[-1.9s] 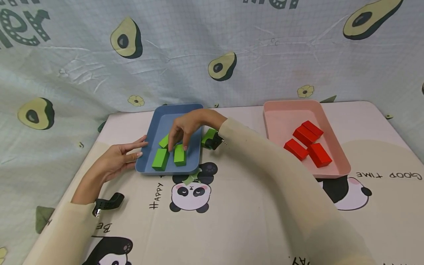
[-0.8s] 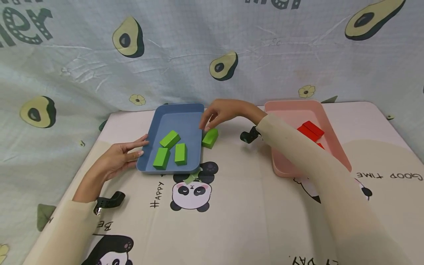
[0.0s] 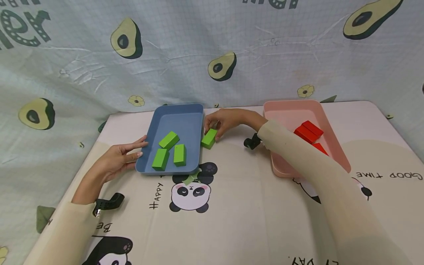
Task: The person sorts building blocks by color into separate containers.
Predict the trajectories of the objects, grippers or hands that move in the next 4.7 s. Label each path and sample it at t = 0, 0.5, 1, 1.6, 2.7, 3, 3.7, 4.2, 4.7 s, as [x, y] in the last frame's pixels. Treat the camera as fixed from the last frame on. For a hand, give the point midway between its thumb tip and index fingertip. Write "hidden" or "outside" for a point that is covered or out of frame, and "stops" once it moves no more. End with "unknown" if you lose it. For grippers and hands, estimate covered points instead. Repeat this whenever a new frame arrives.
green rectangular block: [209, 138] [210, 131] [210, 118] [208, 113] [218, 125] stops
right hand: [209, 136] [209, 131] [206, 118] [202, 113] [212, 128] stops

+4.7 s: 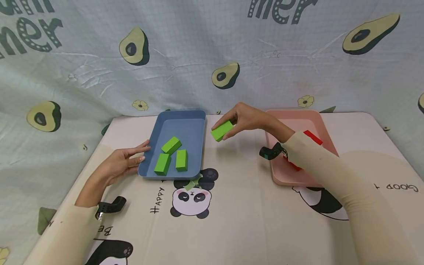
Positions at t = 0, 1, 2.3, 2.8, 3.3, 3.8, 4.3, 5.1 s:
green rectangular block: [222, 131] [217, 131] [209, 129] [207, 128] [200, 130] [198, 134] [196, 135] [195, 139]
right hand: [216, 134] [212, 134] [203, 132] [201, 132] [196, 133] [194, 137] [193, 138] [192, 141]

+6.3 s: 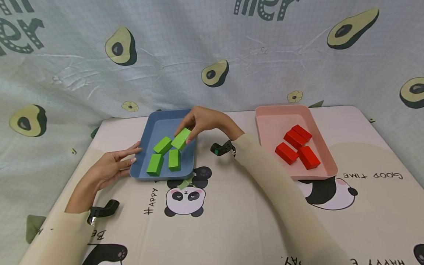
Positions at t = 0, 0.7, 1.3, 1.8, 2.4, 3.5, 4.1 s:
green rectangular block: [182, 139] [180, 139] [178, 136] [176, 131] [175, 130] [179, 134] [183, 136]
right hand: [179, 140] [177, 140] [175, 136] [173, 130] [173, 129] [175, 132] [185, 123]

